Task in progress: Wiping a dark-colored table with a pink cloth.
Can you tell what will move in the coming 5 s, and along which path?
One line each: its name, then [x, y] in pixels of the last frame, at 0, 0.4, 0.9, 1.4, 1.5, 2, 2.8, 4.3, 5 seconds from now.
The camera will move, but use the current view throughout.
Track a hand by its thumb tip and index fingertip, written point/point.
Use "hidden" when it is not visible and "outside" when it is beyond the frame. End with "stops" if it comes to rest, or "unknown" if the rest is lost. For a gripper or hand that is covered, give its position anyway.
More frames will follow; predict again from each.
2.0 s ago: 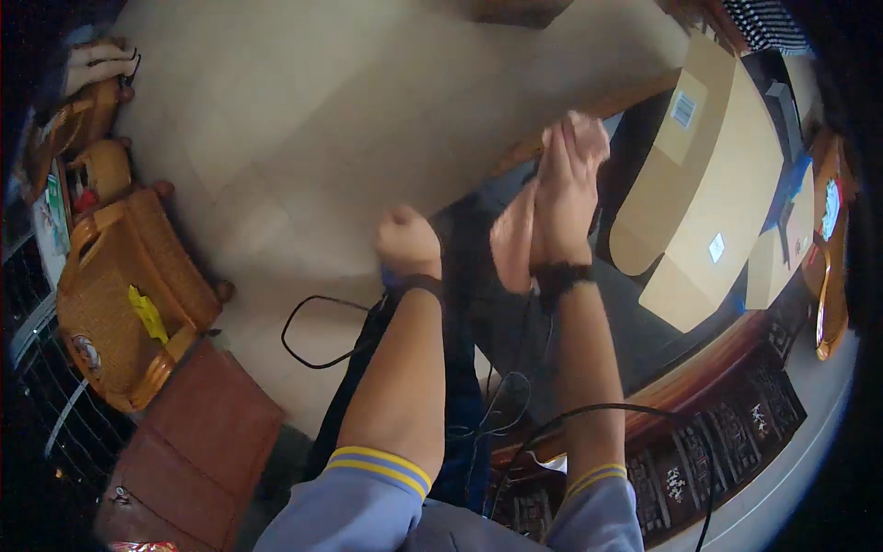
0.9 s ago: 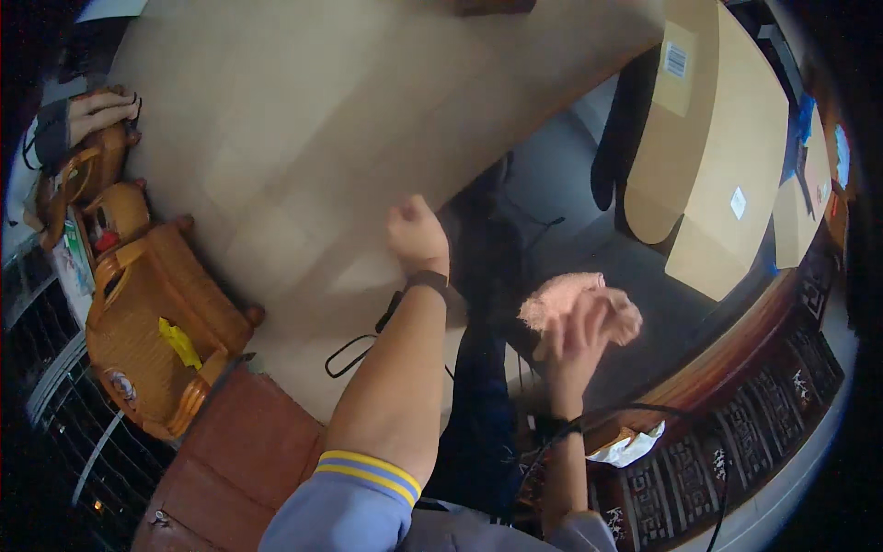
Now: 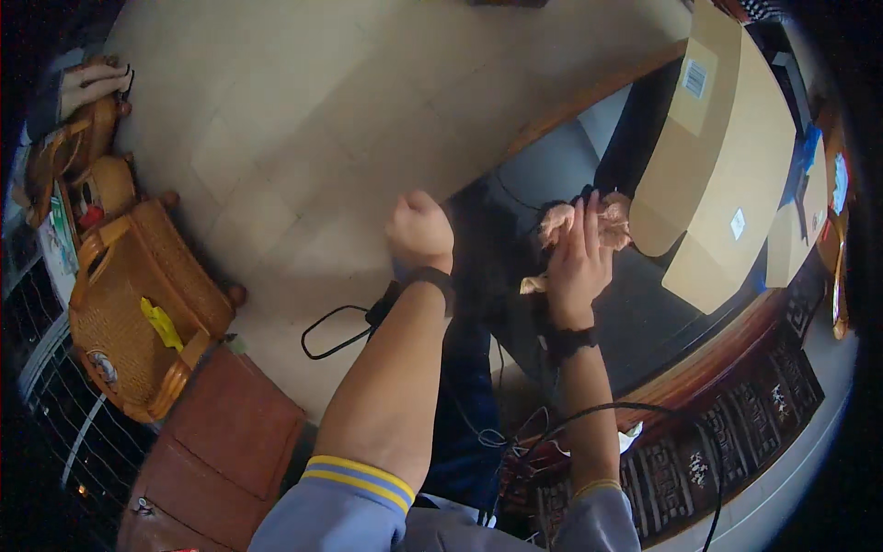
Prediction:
pink cloth: [586, 224] [599, 155] [643, 102] [577, 227] [563, 261] [598, 165] [605, 174] [595, 184] [600, 182]
left hand: [411, 195]/[416, 207] [409, 196]/[411, 205] [416, 201]/[419, 215] [412, 192]/[419, 203] [411, 193]/[417, 203] [417, 197]/[421, 208] [432, 206]/[435, 220] [417, 223]/[419, 228] [414, 218]/[419, 232]
right hand: [572, 225]/[580, 202] [581, 160]/[589, 131] [616, 85]/[612, 65] [556, 245]/[563, 212] [542, 276]/[550, 244] [577, 171]/[589, 139] [581, 172]/[595, 145] [566, 186]/[585, 156] [566, 183]/[589, 151]

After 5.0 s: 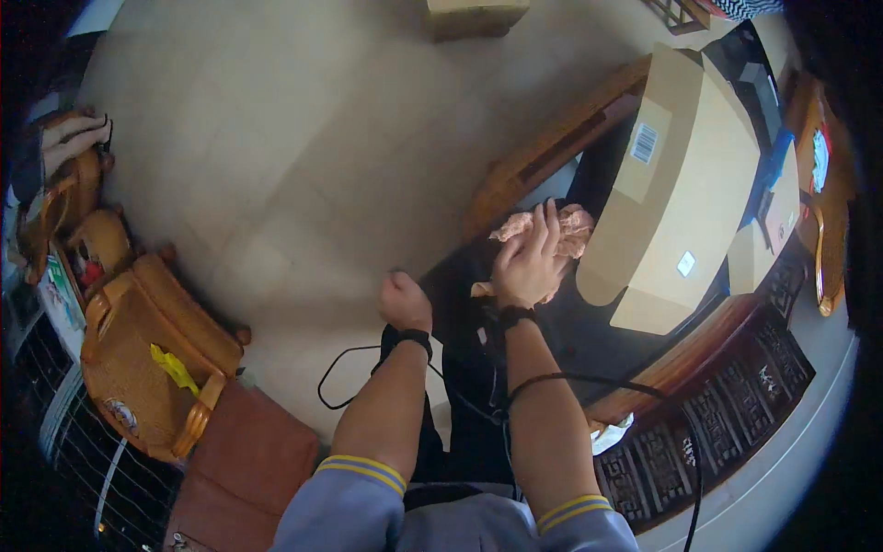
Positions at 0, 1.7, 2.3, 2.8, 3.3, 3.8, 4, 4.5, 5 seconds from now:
pink cloth: [552, 232] [554, 230] [545, 220] [537, 221] [543, 222] [526, 318] [544, 384] [625, 334] [617, 331]
left hand: [394, 272]/[400, 280] [394, 271]/[398, 274] [384, 261]/[387, 262] [346, 232]/[350, 233] [350, 247]/[351, 248] [358, 238]/[358, 235] [348, 242]/[355, 240] [350, 239]/[352, 230] [330, 238]/[334, 234]
right hand: [522, 235]/[541, 205] [522, 233]/[540, 206] [517, 223]/[538, 199] [510, 229]/[525, 218] [506, 228]/[527, 217] [501, 337]/[517, 329] [520, 389]/[537, 383] [624, 331]/[629, 337] [630, 327]/[634, 334]

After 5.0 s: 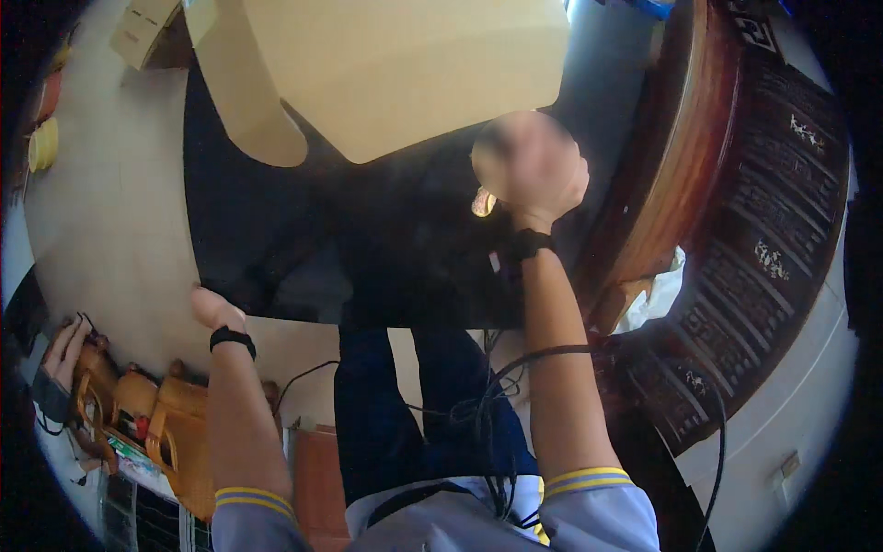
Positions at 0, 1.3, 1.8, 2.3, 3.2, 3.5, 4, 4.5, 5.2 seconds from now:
pink cloth: [513, 155] [517, 154] [508, 155] [506, 143] [500, 148] [529, 159] [557, 145] [317, 173] [173, 169]
left hand: [195, 285]/[205, 277] [198, 285]/[211, 279] [292, 251]/[248, 233] [510, 211]/[427, 141] [512, 234]/[428, 140] [329, 223]/[252, 207] [216, 225]/[234, 231] [237, 236]/[252, 245] [241, 239]/[255, 249]
right hand: [527, 138]/[543, 142] [530, 139]/[545, 142] [523, 139]/[539, 147] [509, 138]/[528, 150] [507, 131]/[530, 143] [525, 132]/[544, 149] [553, 128]/[567, 140] [298, 161]/[308, 143] [159, 156]/[178, 150]

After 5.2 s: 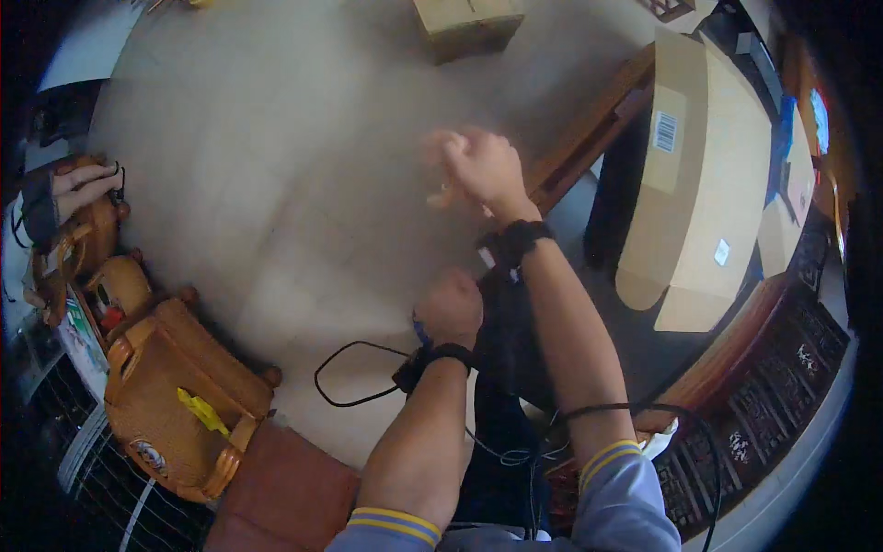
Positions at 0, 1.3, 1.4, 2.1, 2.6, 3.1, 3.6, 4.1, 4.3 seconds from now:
pink cloth: [450, 163] [632, 347] [645, 337] [656, 334] [658, 335] [661, 330] [660, 325] [591, 419] [582, 424]
left hand: [460, 272]/[457, 286] [428, 254]/[422, 263] [423, 254]/[417, 262] [363, 242]/[363, 248] [499, 282]/[512, 256] [619, 318]/[640, 295] [616, 310]/[640, 290] stops
right hand: [455, 142]/[460, 149] [636, 347]/[647, 346] [641, 339]/[650, 340] [654, 335]/[670, 324] [653, 335]/[670, 325] [655, 336]/[672, 326] [654, 329]/[671, 321] [588, 420]/[603, 408] [579, 428]/[595, 416]

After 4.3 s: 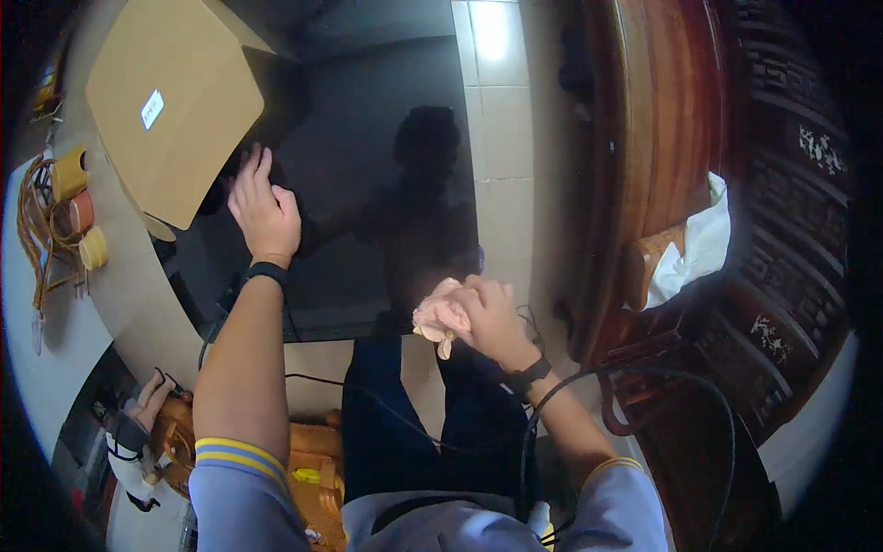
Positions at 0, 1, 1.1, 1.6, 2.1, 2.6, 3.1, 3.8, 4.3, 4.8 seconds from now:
pink cloth: [441, 312] outside outside [394, 18] [344, 275] [324, 235] [350, 43] outside outside [320, 42]
left hand: [276, 187]/[265, 149] [304, 195]/[290, 153] [301, 195]/[286, 153] [251, 170]/[237, 131] [220, 129]/[210, 96] [215, 125]/[206, 93] [236, 133]/[222, 99] [252, 164]/[237, 123] [243, 167]/[228, 129] [223, 141]/[212, 104]
right hand: [451, 317]/[452, 290] outside outside [385, 4]/outside [349, 279]/[365, 272] [327, 223]/[343, 226] [354, 6]/outside outside outside [319, 27]/[354, 21]

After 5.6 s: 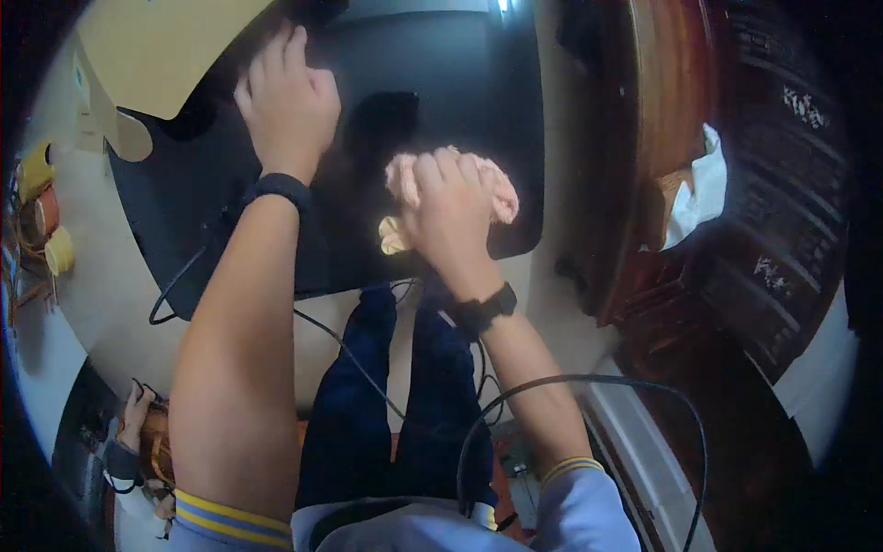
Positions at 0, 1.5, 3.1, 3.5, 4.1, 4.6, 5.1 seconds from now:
pink cloth: [448, 186] outside outside [473, 13] [469, 205] [306, 212] [173, 244]
left hand: [309, 68]/[300, 29] [339, 108]/[320, 61] [325, 116]/[315, 74] [263, 148]/[233, 136] [254, 283]/[269, 265] [277, 279]/[292, 266] [282, 274]/[304, 262]
right hand: [410, 187]/[418, 174] outside outside [481, 24]/outside [476, 216]/[465, 199] [307, 220]/[296, 201] [172, 254]/[162, 248]

